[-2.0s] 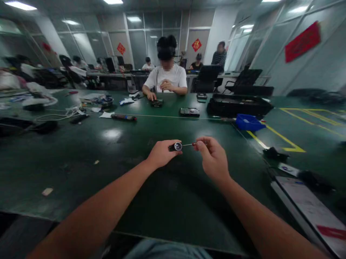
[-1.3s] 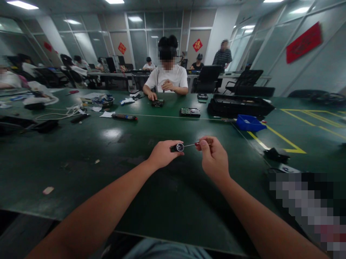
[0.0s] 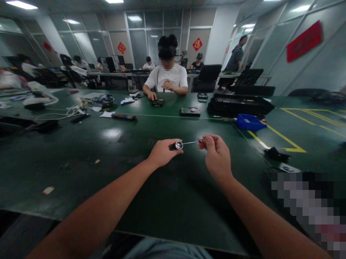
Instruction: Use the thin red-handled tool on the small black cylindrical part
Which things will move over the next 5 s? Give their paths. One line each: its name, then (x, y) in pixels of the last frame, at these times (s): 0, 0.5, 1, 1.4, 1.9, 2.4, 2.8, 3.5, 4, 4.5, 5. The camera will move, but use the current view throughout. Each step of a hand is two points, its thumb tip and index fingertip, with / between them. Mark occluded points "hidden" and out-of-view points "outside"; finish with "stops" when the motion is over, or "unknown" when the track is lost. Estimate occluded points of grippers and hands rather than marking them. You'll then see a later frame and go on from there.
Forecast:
small black cylindrical part with silver rim: (176, 145) (177, 148) (175, 147) (175, 145) (176, 148) (176, 149) (176, 148) (175, 147) (176, 148) (179, 152) (179, 149)
thin red-handled screwdriver: (198, 141) (191, 147) (193, 144) (198, 142) (196, 143) (197, 143) (196, 145) (193, 151) (192, 155) (194, 151) (194, 151)
small round metal insert: hidden hidden hidden hidden hidden hidden hidden (183, 165) (182, 153) hidden hidden
left hand: (182, 152)/(182, 141) (183, 154)/(183, 144) (181, 153)/(182, 143) (180, 151)/(181, 141) (181, 152)/(183, 143) (180, 153)/(183, 144) (180, 153)/(182, 144) (179, 152)/(180, 142) (181, 152)/(183, 145) (186, 158)/(190, 150) (184, 156)/(187, 146)
right hand: (208, 136)/(203, 138) (192, 144)/(198, 149) (198, 141)/(196, 140) (208, 135)/(204, 138) (203, 138)/(200, 139) (204, 139)/(200, 139) (199, 141)/(197, 143) (181, 170)/(183, 165) (185, 154)/(180, 154) (186, 151)/(187, 148) (192, 145)/(192, 141)

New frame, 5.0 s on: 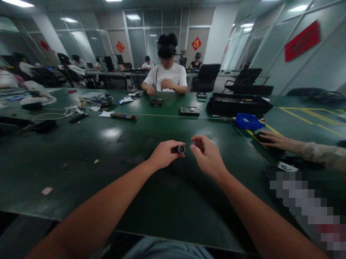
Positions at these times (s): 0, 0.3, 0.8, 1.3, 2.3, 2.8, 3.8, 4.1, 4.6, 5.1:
thin red-handled screwdriver: (193, 150) (193, 150) (193, 143) (191, 147) (193, 142) (193, 143) (199, 141) (195, 142) (192, 145) (192, 144)
left hand: (184, 155)/(187, 146) (181, 151)/(182, 141) (180, 150)/(180, 140) (182, 152)/(182, 142) stops
right hand: (192, 145)/(191, 140) (193, 141)/(190, 144) (198, 140)/(194, 139) (191, 142)/(198, 152) (203, 138)/(197, 139) (199, 139)/(196, 140) (208, 135)/(203, 138) (203, 138)/(198, 139) (195, 144)/(192, 141) (200, 139)/(194, 140)

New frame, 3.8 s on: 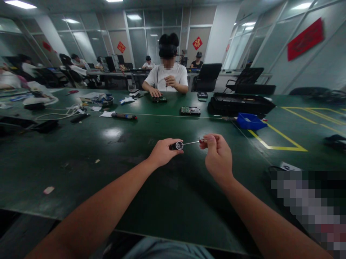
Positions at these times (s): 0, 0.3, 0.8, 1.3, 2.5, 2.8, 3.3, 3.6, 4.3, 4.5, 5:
thin red-handled screwdriver: (200, 141) (196, 142) (193, 144) (193, 144) (193, 145) (197, 142) (196, 142) (193, 146) (193, 144) (196, 142) (196, 143)
right hand: (209, 135)/(204, 137) (204, 138)/(199, 139) (195, 144)/(193, 141) (201, 139)/(195, 140) (198, 142)/(194, 142) (207, 135)/(201, 138) (204, 137)/(199, 138) (194, 142)/(199, 148) (197, 142)/(194, 141) (203, 136)/(199, 138) (202, 138)/(199, 139)

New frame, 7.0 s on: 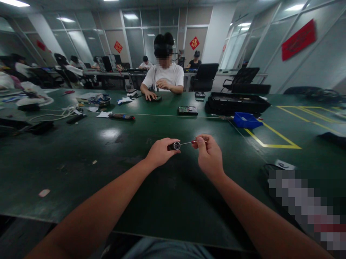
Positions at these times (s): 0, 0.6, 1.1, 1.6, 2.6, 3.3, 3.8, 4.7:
small black cylindrical part with silver rim: (174, 146) (174, 145) (174, 144) (173, 145) (174, 146) (174, 146) (173, 146) (167, 139)
left hand: (179, 152)/(180, 142) (179, 151)/(180, 141) (178, 149)/(180, 140) (179, 151)/(181, 142) (179, 151)/(180, 141) (179, 152)/(180, 142) (179, 150)/(181, 141) (170, 144)/(171, 133)
right hand: (199, 138)/(196, 138) (193, 143)/(191, 141) (204, 134)/(199, 139) (198, 138)/(195, 140) (198, 139)/(195, 139) (191, 143)/(191, 143) (200, 136)/(196, 137) (190, 139)/(187, 140)

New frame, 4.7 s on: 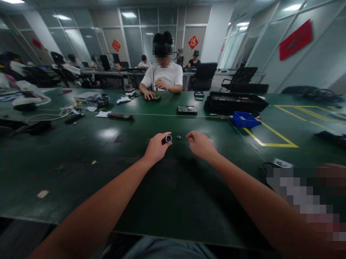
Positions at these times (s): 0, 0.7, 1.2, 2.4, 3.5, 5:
small black cylindrical part with silver rim: (167, 139) (168, 140) (172, 146) stops
left hand: (170, 143)/(171, 133) (171, 145)/(172, 134) (179, 150)/(183, 140) stops
right hand: (190, 139)/(186, 139) (180, 140)/(177, 143) (178, 145)/(175, 147) (195, 133)/(192, 133) (191, 141)/(189, 136) (191, 139)/(193, 142)

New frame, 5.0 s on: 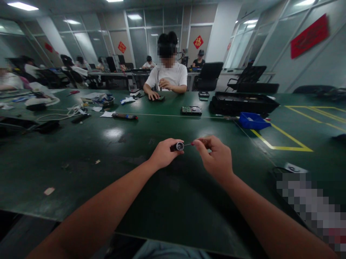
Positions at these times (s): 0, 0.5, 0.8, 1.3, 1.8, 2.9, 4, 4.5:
thin red-handled screwdriver: (192, 144) (193, 144) (198, 141) (199, 141) (193, 144) (200, 140) (192, 145) (193, 142)
right hand: (195, 141)/(198, 144) (197, 142)/(194, 138) (206, 135)/(200, 138) (208, 135)/(202, 138) (197, 142)/(194, 139) (210, 135)/(204, 137) (197, 143)/(194, 137) (198, 140)/(196, 138)

